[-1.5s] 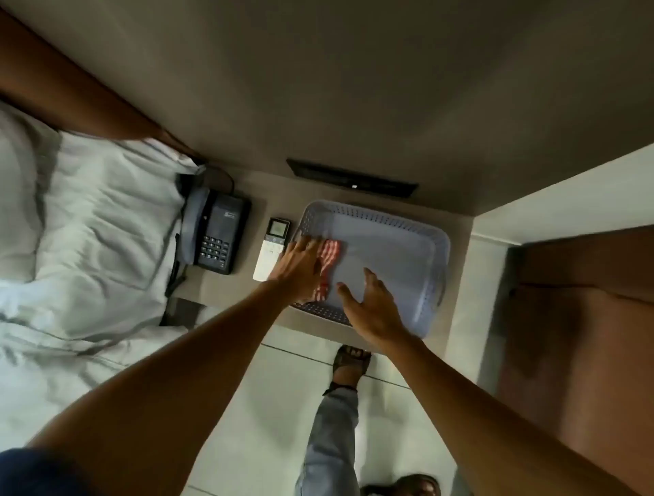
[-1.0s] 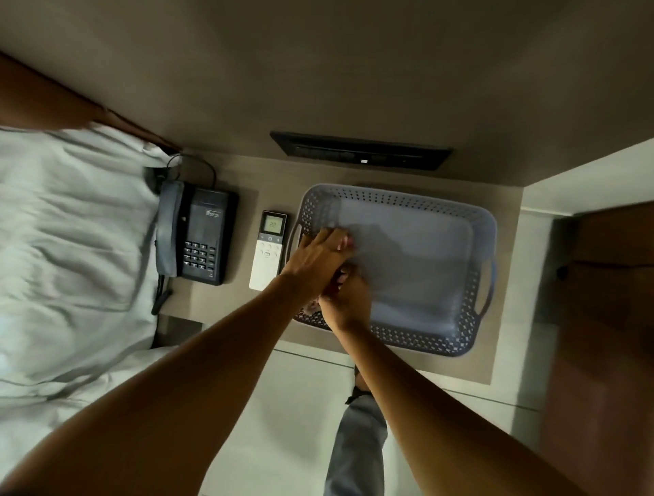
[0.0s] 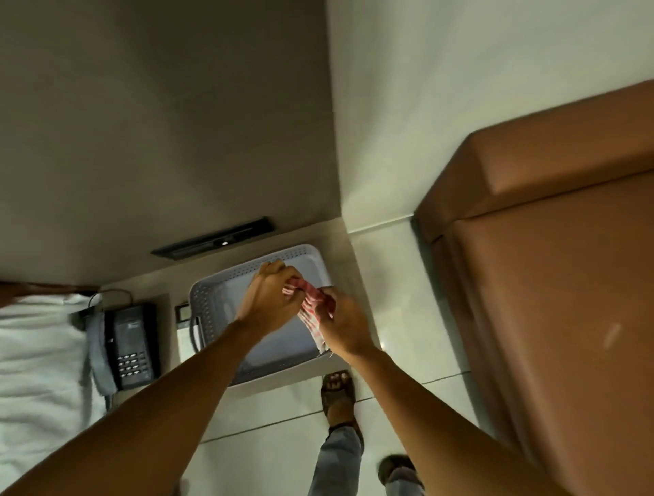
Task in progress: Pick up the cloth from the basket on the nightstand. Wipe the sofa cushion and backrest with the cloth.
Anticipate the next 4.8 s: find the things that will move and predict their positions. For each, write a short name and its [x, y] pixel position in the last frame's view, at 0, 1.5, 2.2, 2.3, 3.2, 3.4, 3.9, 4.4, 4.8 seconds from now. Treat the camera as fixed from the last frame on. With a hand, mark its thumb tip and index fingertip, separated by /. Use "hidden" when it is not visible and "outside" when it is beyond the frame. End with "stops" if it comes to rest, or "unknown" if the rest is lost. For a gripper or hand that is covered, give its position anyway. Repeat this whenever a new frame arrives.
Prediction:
red and white checkered cloth: [312, 310] [650, 345] [647, 318] outside outside [652, 290] [632, 305] [621, 326] outside
left hand: [295, 292]/[297, 285] [620, 366]/[653, 353] [621, 343]/[651, 329] [647, 310]/outside [636, 382]/outside [641, 317]/outside [616, 328]/[631, 315] [604, 352]/[620, 340] outside
right hand: [314, 299]/[315, 300] outside [644, 410]/outside [643, 408]/outside outside outside outside outside [649, 404]/outside

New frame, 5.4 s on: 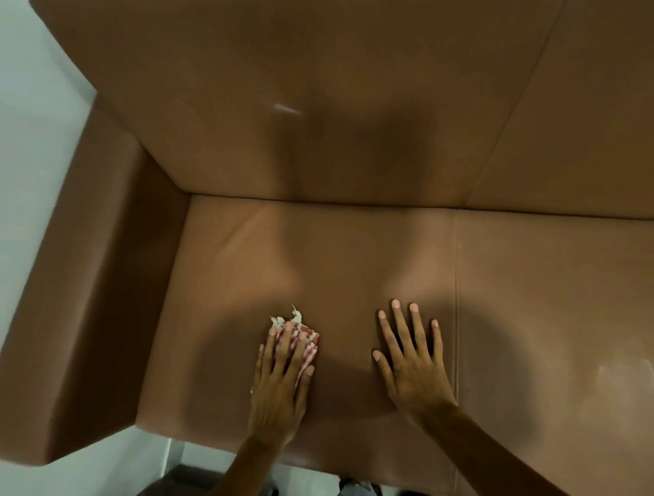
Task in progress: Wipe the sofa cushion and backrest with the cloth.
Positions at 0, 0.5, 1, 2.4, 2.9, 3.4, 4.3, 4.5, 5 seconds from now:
red and white checkered cloth: [293, 342] [260, 271] [305, 100] [274, 60] [236, 43] [267, 31] outside outside outside
left hand: [307, 365]/[304, 332] [264, 283]/[250, 258] [315, 137]/[306, 93] [291, 94]/[279, 39] [263, 83]/[225, 24] [268, 70]/[255, 18] outside outside outside
right hand: [381, 350]/[389, 312] [380, 288]/[390, 246] [374, 111]/[393, 52] [364, 121]/[387, 56] [364, 129]/[387, 64] [387, 185]/[395, 123] outside outside outside

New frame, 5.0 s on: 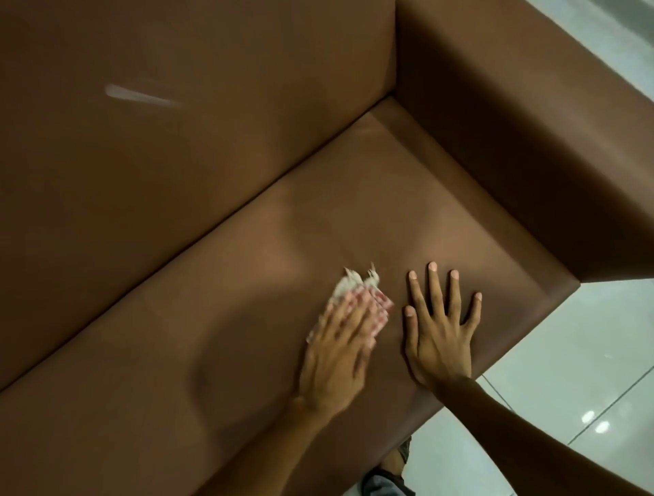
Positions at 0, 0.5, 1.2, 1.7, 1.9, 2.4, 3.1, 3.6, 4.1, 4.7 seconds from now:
red and white checkered cloth: [358, 305] [350, 312] [374, 345] [379, 349] [320, 264] [367, 326] [350, 329] [143, 157] [149, 118] [166, 157]
left hand: [369, 335]/[374, 300] [358, 339]/[366, 303] [365, 378]/[385, 341] [390, 380]/[399, 342] [313, 287]/[324, 257] [350, 351]/[371, 322] [340, 366]/[360, 323] [147, 199]/[118, 150] [158, 177]/[158, 118] [149, 210]/[174, 156]
right hand: [413, 307]/[421, 272] [413, 307]/[420, 271] [412, 306]/[420, 271] [413, 307]/[421, 271] [413, 306]/[420, 270] [413, 305]/[421, 269] [412, 305]/[419, 270] [348, 268]/[364, 225] [218, 37]/outside [217, 45]/outside

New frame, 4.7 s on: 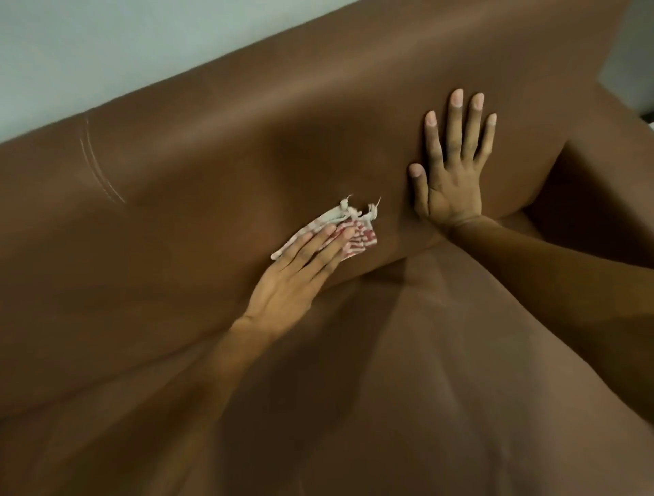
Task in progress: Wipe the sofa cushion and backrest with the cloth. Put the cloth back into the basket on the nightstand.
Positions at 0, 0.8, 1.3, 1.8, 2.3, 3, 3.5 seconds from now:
red and white checkered cloth: [337, 232] [359, 162] [309, 227] [259, 289] [65, 412] hidden hidden
left hand: [305, 270]/[347, 235] [326, 205]/[364, 165] unknown

